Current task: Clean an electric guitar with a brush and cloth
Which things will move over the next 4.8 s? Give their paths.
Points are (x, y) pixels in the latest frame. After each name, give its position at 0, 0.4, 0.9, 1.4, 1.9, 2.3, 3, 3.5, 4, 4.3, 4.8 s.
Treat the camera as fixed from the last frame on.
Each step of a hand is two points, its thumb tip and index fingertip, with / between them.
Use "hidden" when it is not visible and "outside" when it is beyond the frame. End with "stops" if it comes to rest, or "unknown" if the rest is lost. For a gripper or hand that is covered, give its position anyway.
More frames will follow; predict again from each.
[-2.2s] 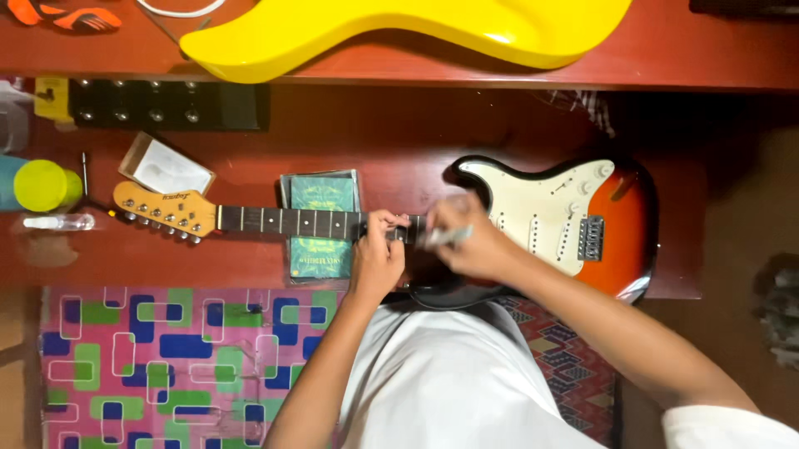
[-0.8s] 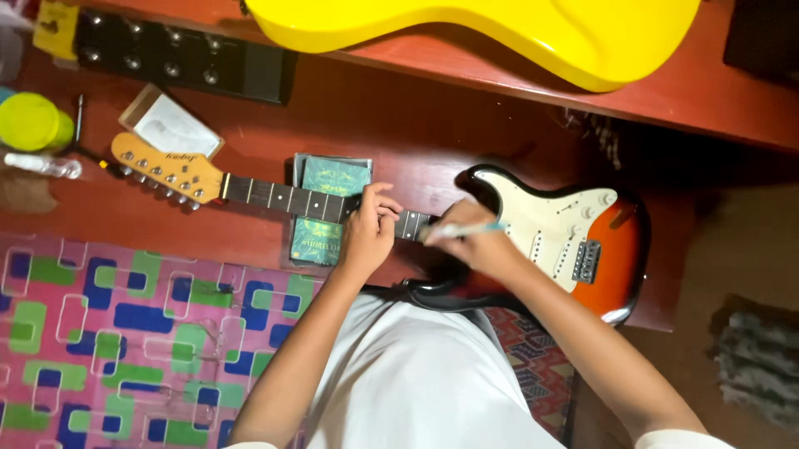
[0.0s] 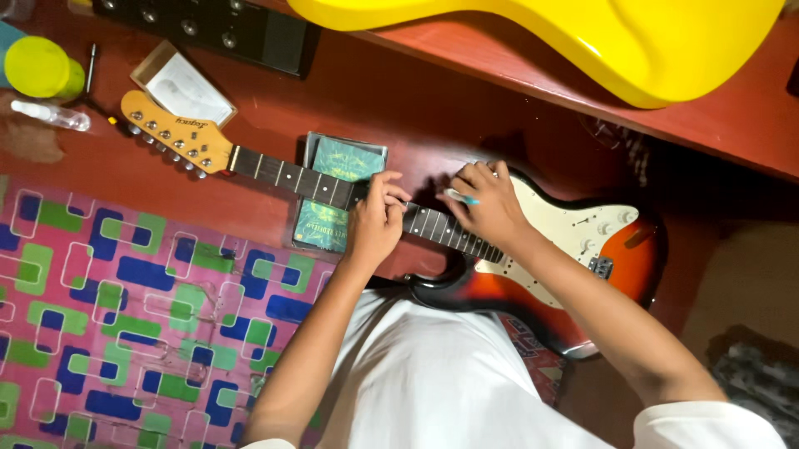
white and teal toothbrush: (458, 196) (434, 258) (446, 205) (439, 192) (417, 234) (465, 179) (463, 187) (464, 203) (405, 201) (417, 242) (403, 208)
left hand: (394, 208)/(401, 178) (391, 205)/(400, 179) (386, 203)/(396, 183) (378, 202)/(389, 180) (374, 199)/(382, 173) (371, 204)/(383, 186) (409, 213)/(408, 172) (405, 212)/(404, 193) (346, 232)/(351, 223) (344, 228)/(349, 220) (339, 194)/(346, 186)
right hand: (443, 197)/(457, 196) (429, 255)/(431, 246) (437, 206)/(440, 196) (435, 197)/(441, 185) (410, 235)/(411, 221) (431, 194)/(443, 193) (407, 194)/(407, 197) (412, 209)/(416, 198) (393, 217)/(398, 206) (417, 205)/(421, 213) (387, 210)/(390, 203)

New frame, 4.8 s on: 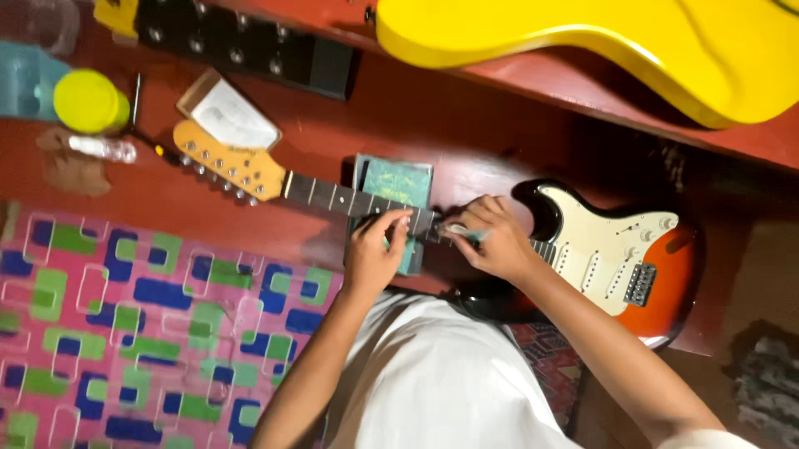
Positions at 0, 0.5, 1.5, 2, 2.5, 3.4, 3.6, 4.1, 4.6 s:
white and teal toothbrush: (463, 232) (458, 259) (462, 198) (457, 197) (432, 222) (447, 189) (406, 224) (417, 208) (425, 186)
left hand: (404, 222)/(411, 214) (404, 212)/(411, 208) (394, 213)/(402, 207) (383, 222)/(402, 203) (383, 227)/(405, 203) (357, 195)/(367, 198) (359, 200)/(369, 199) (403, 285)/(393, 257) (422, 284)/(413, 264)
right hand: (446, 234)/(450, 227) (439, 243)/(439, 237) (439, 208)/(446, 200) (451, 200)/(454, 193) (422, 242)/(418, 226) (430, 199)/(435, 194) (390, 234)/(392, 226) (393, 231)/(395, 217) (391, 215)/(393, 204)

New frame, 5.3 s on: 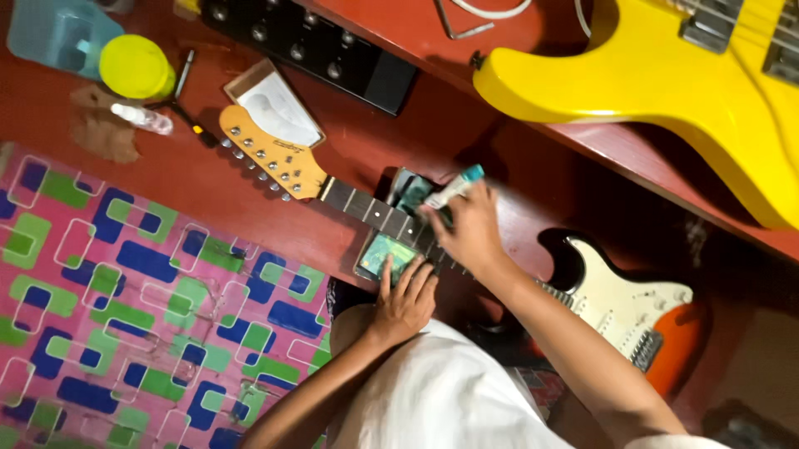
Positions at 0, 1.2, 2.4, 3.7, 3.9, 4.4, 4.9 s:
white and teal toothbrush: (452, 190) (437, 208) (433, 190) (358, 192) (338, 208) (318, 202) (294, 169)
left hand: (434, 293)/(437, 280) (401, 263)/(366, 221) (349, 206)/(341, 216) (316, 199)/(333, 211) (292, 202)/(310, 208) (297, 191)/(302, 203) (296, 194)/(302, 201)
right hand: (425, 216)/(438, 209) (405, 228)/(412, 214) (411, 210)/(421, 187) (359, 196)/(364, 178) (341, 213)/(338, 196) (324, 220)/(319, 202) (297, 179)/(289, 166)

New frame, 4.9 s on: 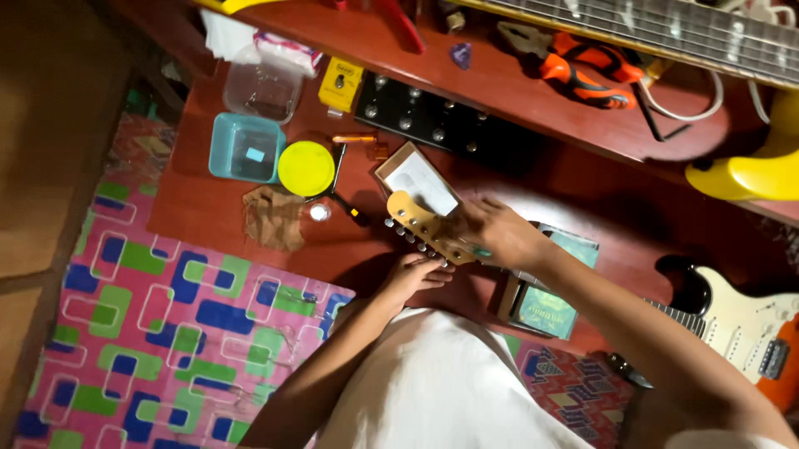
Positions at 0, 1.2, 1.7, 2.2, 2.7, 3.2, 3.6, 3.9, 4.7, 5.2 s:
white and teal toothbrush: (464, 243) (435, 188) (415, 190) (435, 187) (463, 222) (445, 235) (618, 259) (612, 298) (607, 297) (533, 259)
left hand: (446, 260)/(445, 263) (445, 260)/(444, 260) (445, 256)/(445, 260) (446, 266)/(449, 257) (445, 255)/(443, 256) (454, 258)/(449, 252) (490, 345)/(488, 327) (571, 372)/(553, 313) (560, 330)/(543, 297) (435, 294)/(426, 279)
right hand: (466, 252)/(461, 242) (426, 217)/(435, 203) (407, 206)/(410, 194) (407, 211)/(417, 208) (428, 223)/(427, 219) (407, 243)/(419, 230) (591, 270)/(578, 252) (606, 322)/(618, 268) (612, 321)/(614, 288) (502, 253)/(506, 274)

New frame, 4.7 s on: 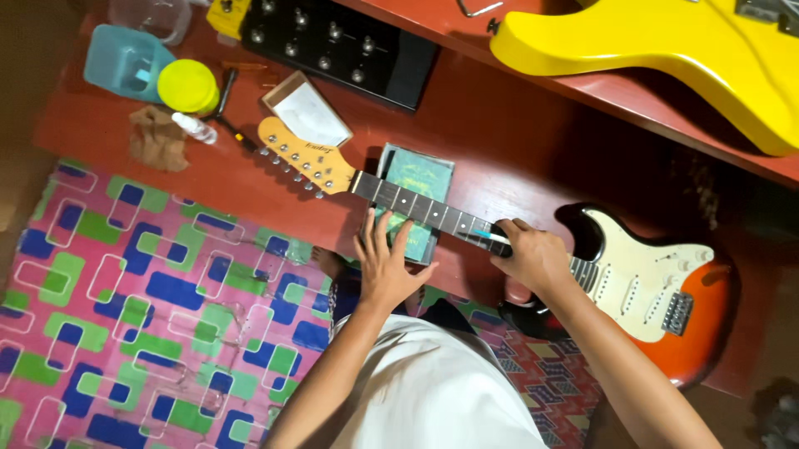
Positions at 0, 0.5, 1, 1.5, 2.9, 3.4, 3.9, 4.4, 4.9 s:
white and teal toothbrush: (492, 237) (366, 157) (288, 150) (300, 153) (336, 159) (334, 165) (356, 169) (317, 183) (326, 146)
left hand: (434, 263)/(410, 223) (297, 213)/(287, 196) (277, 154)/(285, 152) (281, 162)/(286, 165) (290, 166)/(303, 180) (290, 166)/(304, 180) (295, 168)/(312, 184) (294, 167)/(312, 181) (291, 183)/(299, 181)
right hand: (495, 261)/(500, 227) (328, 146)/(342, 174) (251, 147)/(271, 152) (274, 156)/(276, 155) (317, 163)/(318, 155) (309, 180)/(311, 176) (332, 177)/(334, 168) (287, 193)/(273, 183) (293, 171)/(295, 161)

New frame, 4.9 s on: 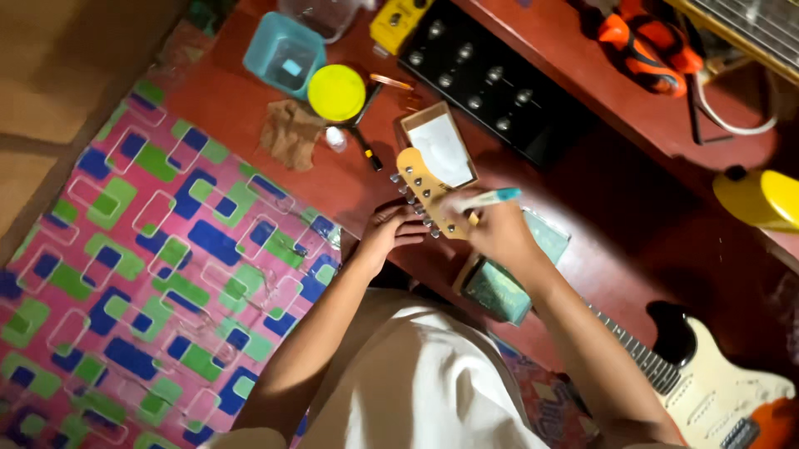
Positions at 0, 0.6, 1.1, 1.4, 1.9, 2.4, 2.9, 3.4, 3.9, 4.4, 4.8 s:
white and teal toothbrush: (483, 200) (447, 179) (432, 144) (417, 138) (381, 182) (389, 205) (393, 213) (403, 218) (415, 217) (419, 248) (428, 232)
left hand: (412, 208)/(418, 207) (401, 201)/(413, 196) (404, 191)/(409, 188) (404, 188)/(410, 190) (402, 222)/(406, 214) (385, 237)/(393, 234) (381, 229)/(389, 226) (380, 215)/(392, 212) (395, 200)/(404, 200) (397, 190)/(386, 211) (397, 188)/(385, 208)
right hand: (442, 214)/(446, 204) (434, 173)/(430, 171) (415, 141)/(418, 136) (409, 153)/(414, 160) (385, 181)/(384, 169) (391, 200)/(391, 179) (403, 207)/(399, 196) (402, 208)/(401, 203) (399, 204)/(404, 203) (409, 248)/(416, 238) (414, 227)/(420, 220)

